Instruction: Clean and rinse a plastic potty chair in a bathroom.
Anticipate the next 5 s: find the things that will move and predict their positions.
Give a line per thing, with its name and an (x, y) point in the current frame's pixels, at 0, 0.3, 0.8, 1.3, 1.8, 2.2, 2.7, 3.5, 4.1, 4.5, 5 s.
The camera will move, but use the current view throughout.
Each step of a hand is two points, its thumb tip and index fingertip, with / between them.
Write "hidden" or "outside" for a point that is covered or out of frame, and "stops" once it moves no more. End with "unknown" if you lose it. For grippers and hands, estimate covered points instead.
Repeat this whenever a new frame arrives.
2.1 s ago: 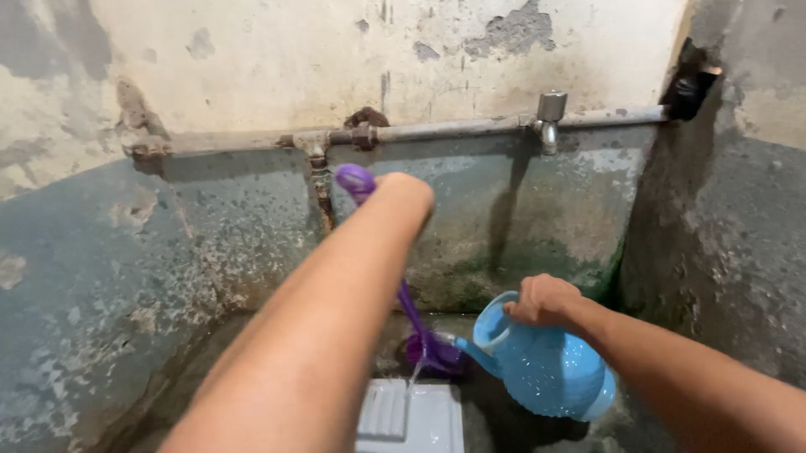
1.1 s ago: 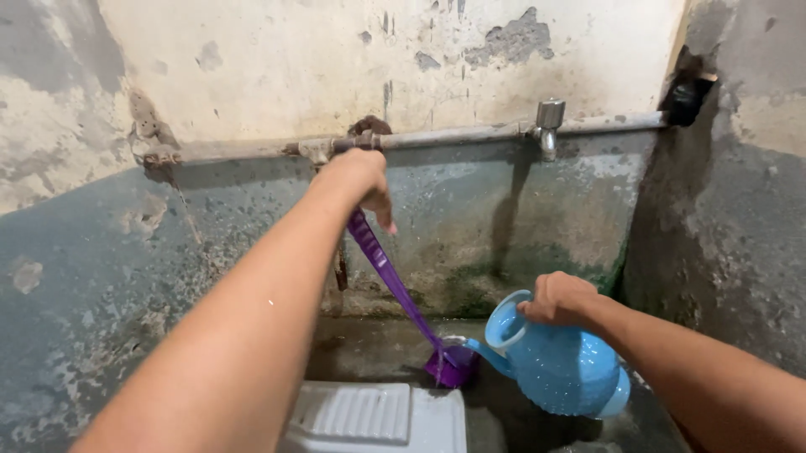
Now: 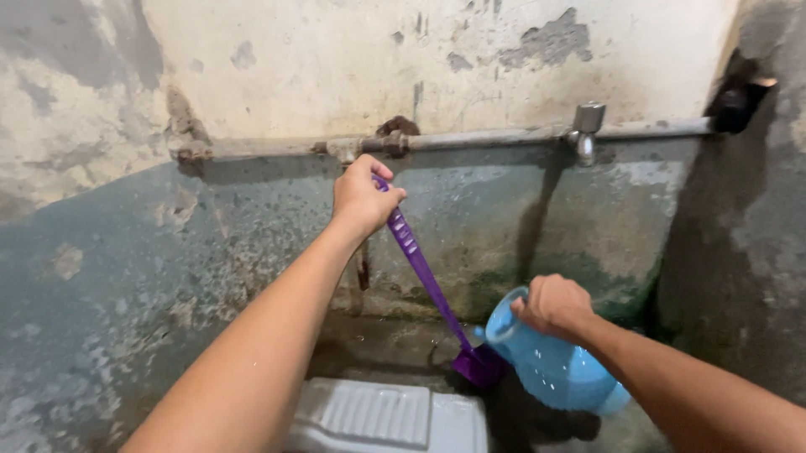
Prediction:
purple toilet brush: (431, 284) (425, 285) (442, 271) (473, 263) (481, 269) (493, 269) (478, 249) (489, 238) (495, 238) (500, 255) (512, 268)
blue plastic spouted jug: (558, 360) (517, 337) (558, 337) (582, 315) (622, 302) (631, 265) (631, 254) (644, 184) (691, 139) (702, 145) (698, 139)
left hand: (403, 192)/(385, 178) (390, 203)/(371, 184) (405, 187)/(395, 174) (458, 171)/(459, 144) (463, 176)/(444, 157) (483, 169)/(471, 161) (461, 160)/(453, 135) (489, 155)/(488, 117) (499, 146)/(489, 115) (510, 157)/(499, 155) (534, 150)/(526, 142)
right hand: (515, 301)/(539, 303) (479, 288)/(502, 289) (518, 269)/(542, 272) (538, 244)/(572, 247) (585, 212)/(626, 211) (601, 157)/(644, 169) (601, 139)/(644, 158) (635, 42)/(653, 66) outside outside/(731, 11) outside

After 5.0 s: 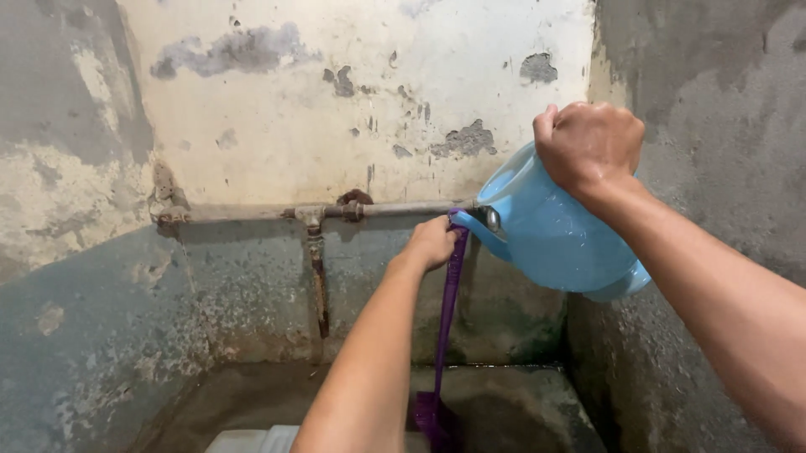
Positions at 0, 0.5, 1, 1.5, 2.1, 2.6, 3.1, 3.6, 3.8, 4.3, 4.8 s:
purple toilet brush: (446, 327) (440, 325) (433, 325) (425, 319) (414, 322) (403, 316) (411, 319) (409, 317) (406, 316) (375, 321) (348, 340)
blue plastic spouted jug: (559, 230) (555, 227) (555, 239) (535, 290) (503, 375) (521, 393) (507, 400) (511, 392) (508, 388) (499, 393) (502, 379)
left hand: (458, 230)/(452, 223) (455, 230)/(436, 202) (441, 233)/(434, 211) (426, 230)/(423, 203) (403, 231)/(391, 208) (380, 227)/(365, 222) (385, 231)/(364, 229) (393, 240)/(368, 240) (391, 237)/(358, 228) (339, 250)/(317, 256) (281, 278)/(250, 292)
right hand: (550, 109)/(567, 142) (546, 103)/(559, 146) (535, 126)/(552, 167) (500, 181)/(520, 217) (464, 331)/(497, 335) (474, 372)/(495, 350) (464, 376)/(492, 357) (466, 380)/(482, 353) (464, 381)/(482, 355) (451, 376)/(471, 352) (456, 365)/(476, 342)

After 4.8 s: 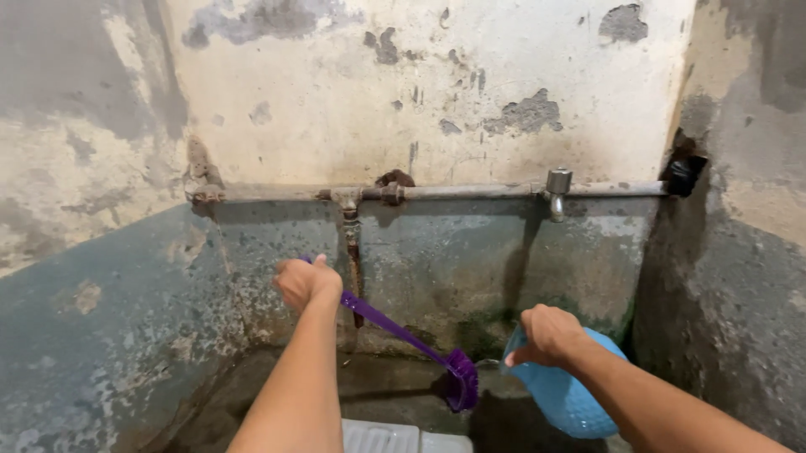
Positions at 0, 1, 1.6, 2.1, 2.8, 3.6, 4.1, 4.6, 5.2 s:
purple toilet brush: (390, 327) (383, 331) (387, 325) (389, 327) (402, 320) (389, 307) (395, 301) (386, 299) (318, 271)
blue plastic spouted jug: (567, 384) (569, 359) (567, 335) (559, 312) (557, 326) (533, 375) (554, 379) stops
left hand: (320, 257)/(289, 271) (290, 269)/(259, 293) (284, 275)/(256, 299) (280, 288)/(254, 311) (313, 250)/(288, 271) (315, 236)/(294, 253) (316, 235)/(289, 252) (299, 229)/(271, 247) (226, 177)/(193, 194)
right hand: (512, 363)/(535, 338) (512, 365)/(525, 337) (510, 366)/(514, 334) (509, 354)/(507, 334) (507, 344)/(518, 321) (536, 341)/(541, 332) (582, 352)/(581, 349) (543, 326)/(547, 317) (310, 323)/(322, 297)

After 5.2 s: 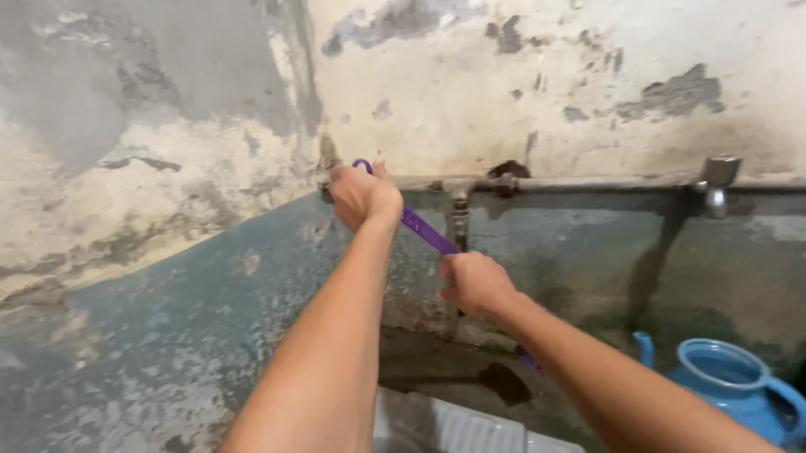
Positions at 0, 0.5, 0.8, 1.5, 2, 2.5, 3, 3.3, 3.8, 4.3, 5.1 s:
purple toilet brush: (448, 252) (317, 290) (282, 321) (217, 351) (197, 358) (193, 359) (168, 358) (197, 363) (212, 353) (209, 344) hidden
left hand: (375, 163)/(348, 179) (253, 180)/(237, 201) (257, 201)/(234, 221) (179, 245)/(158, 245) (181, 270)/(149, 267) (191, 289)/(148, 281) (218, 288)/(139, 283) (214, 299)/(160, 288) (227, 299)/(171, 298) (252, 288)/(208, 250) (616, 164)/(621, 111)
right hand: (439, 300)/(448, 277) (325, 305)/(333, 293) (276, 326)/(286, 325) (228, 334)/(216, 324) (216, 367)/(227, 333) (200, 363)/(210, 321) (238, 334)/(250, 286) (231, 338)/(243, 286) (266, 332)/(277, 285) (294, 323)/(293, 272) (682, 152)/(718, 141)

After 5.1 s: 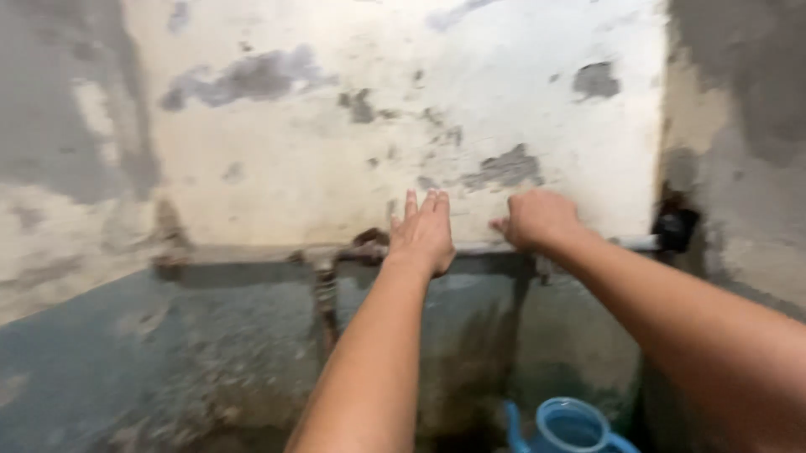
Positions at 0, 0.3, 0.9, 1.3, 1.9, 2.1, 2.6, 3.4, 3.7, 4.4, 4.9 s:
blue plastic spouted jug: (572, 438) (572, 438) (572, 438) (572, 438) (562, 448) (559, 449) (550, 444) outside outside outside outside
metal tap knob: hidden hidden (548, 226) (568, 246) stops
left hand: (439, 237)/(440, 189) (499, 232)/(504, 184) (510, 237)/(515, 201) (513, 267)/(505, 240) (529, 387)/(524, 361) (528, 401)/(526, 383) (540, 367)/(535, 361) (541, 376)/(536, 366) (542, 388)/(537, 378) (550, 397)/(530, 359) (533, 402)/(509, 349)
right hand: (493, 225)/(520, 216) (531, 241)/(552, 225) (528, 228)/(532, 222) (579, 332)/(590, 337) (573, 421)/(576, 423) (563, 409)/(574, 425) (560, 373)/(559, 377) outside/(586, 449) outside/(597, 445) (603, 445)/(604, 445) (605, 452)/(620, 430)

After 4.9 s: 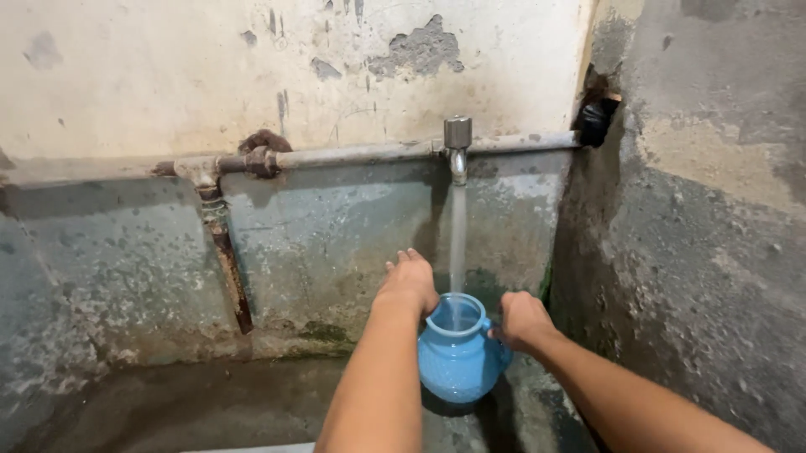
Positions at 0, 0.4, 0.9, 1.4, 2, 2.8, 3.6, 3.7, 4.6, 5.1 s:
left hand: (426, 297)/(406, 248) (414, 288)/(405, 232) (395, 283)/(399, 226) (394, 276)/(399, 212) (392, 292)/(396, 210) (413, 295)/(422, 220) (403, 310)/(411, 233) (401, 306)/(408, 233) (406, 296)/(416, 224) (409, 302)/(418, 221)
right hand: (491, 334)/(507, 313) (475, 303)/(482, 272) (473, 302)/(468, 262) (472, 313)/(463, 268) (480, 322)/(462, 286) (499, 350)/(484, 295) (481, 356)/(482, 319) (482, 355)/(478, 320) (497, 344)/(486, 303) (487, 355)/(487, 317)

